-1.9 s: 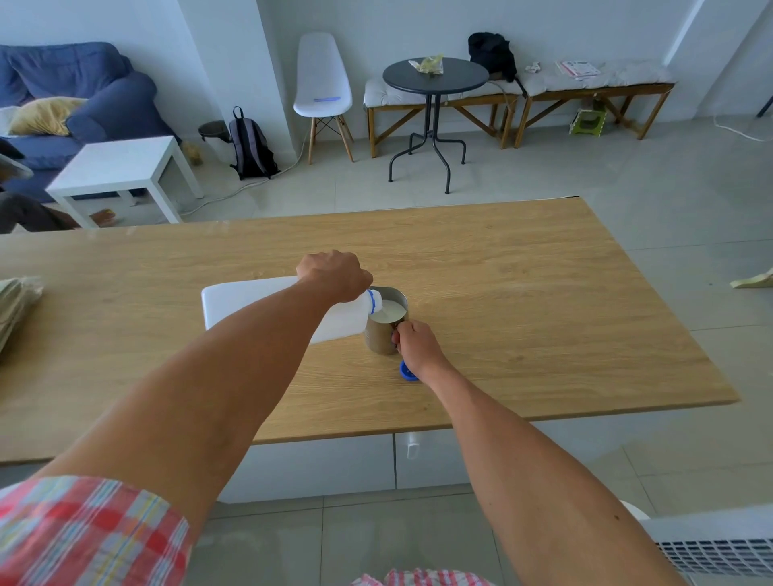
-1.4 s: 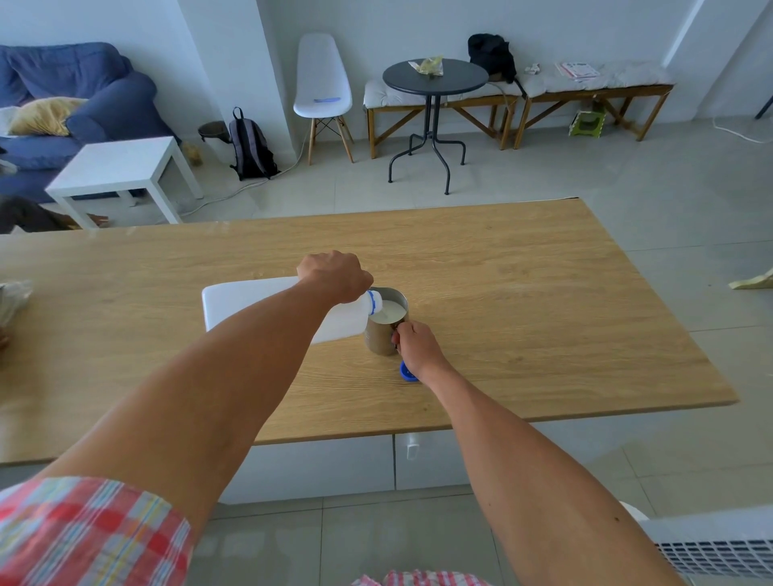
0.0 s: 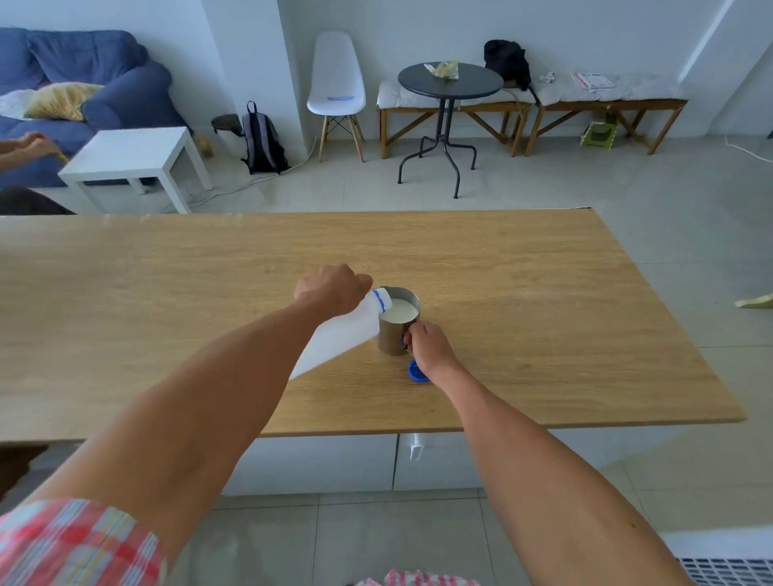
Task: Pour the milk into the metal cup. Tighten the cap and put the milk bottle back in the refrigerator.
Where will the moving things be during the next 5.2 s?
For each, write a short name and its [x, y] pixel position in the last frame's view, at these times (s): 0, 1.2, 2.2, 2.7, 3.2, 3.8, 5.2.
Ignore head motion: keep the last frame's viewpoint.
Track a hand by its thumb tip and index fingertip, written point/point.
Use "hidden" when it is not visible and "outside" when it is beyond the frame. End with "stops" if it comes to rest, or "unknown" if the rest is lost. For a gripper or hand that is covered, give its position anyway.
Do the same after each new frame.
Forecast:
blue bottle cap: [418, 371] [420, 371] [302, 268] [300, 272] [298, 279] [291, 270] [293, 270]
left hand: [356, 278]/[342, 298] [281, 308]/[292, 331] [286, 312]/[289, 329] [285, 311]/[288, 326] [284, 311]/[284, 327] [279, 308]/[285, 328] [269, 321]/[261, 339]
right hand: [416, 331]/[410, 344] [409, 380]/[423, 366] [322, 285]/[300, 257] [311, 281]/[309, 265] [275, 255]/[328, 260] [289, 279]/[318, 269] [345, 337]/[331, 350]

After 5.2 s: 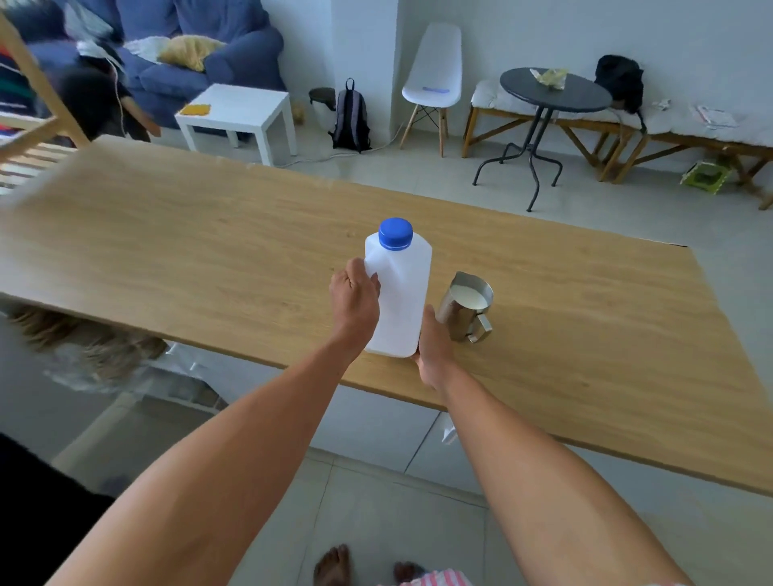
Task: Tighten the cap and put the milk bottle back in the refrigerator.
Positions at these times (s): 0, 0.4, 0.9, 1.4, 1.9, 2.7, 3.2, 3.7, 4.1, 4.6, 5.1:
white plastic milk bottle: [396, 294] [347, 313] [114, 479] outside hidden hidden hidden hidden hidden hidden hidden
blue bottle cap: [395, 232] [322, 248] [14, 414] hidden hidden hidden hidden hidden hidden hidden hidden
left hand: [364, 272]/[358, 285] [306, 302]/[318, 323] outside/[33, 568] unknown
right hand: [416, 308]/[401, 317] [369, 320]/[353, 338] [174, 437]/[163, 466] outside unknown

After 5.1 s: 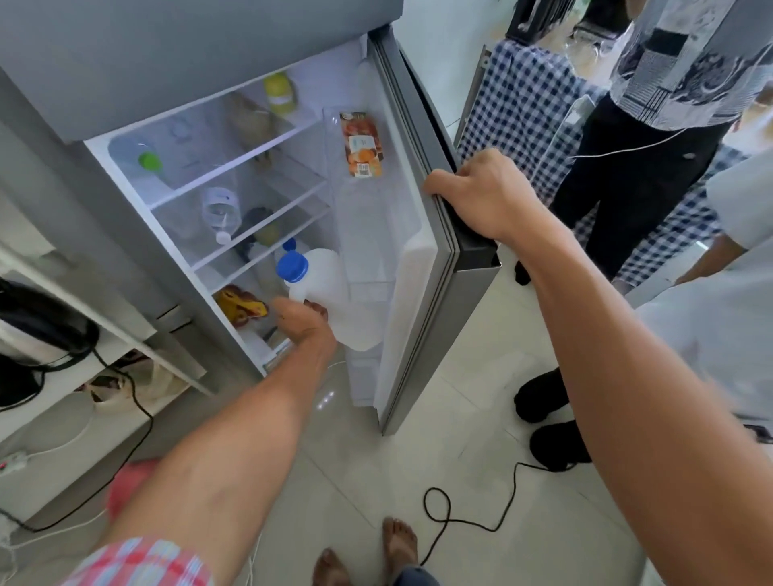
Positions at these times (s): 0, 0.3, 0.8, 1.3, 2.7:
white plastic milk bottle: [332, 300] [348, 307] [361, 314] hidden hidden
blue bottle cap: [291, 266] [322, 266] [366, 268] [331, 266] hidden
gray lower refrigerator door: [423, 254] [422, 255] [412, 254] [377, 274] [323, 253]
left hand: [285, 297]/[304, 301] [310, 296]/[325, 300] [342, 295]/[351, 304] [282, 253]/[310, 255] [167, 196]/[87, 179]
right hand: [427, 181]/[470, 201] [426, 179]/[469, 196] [417, 179]/[456, 196] [419, 194]/[400, 193] [248, 208]/[214, 132]

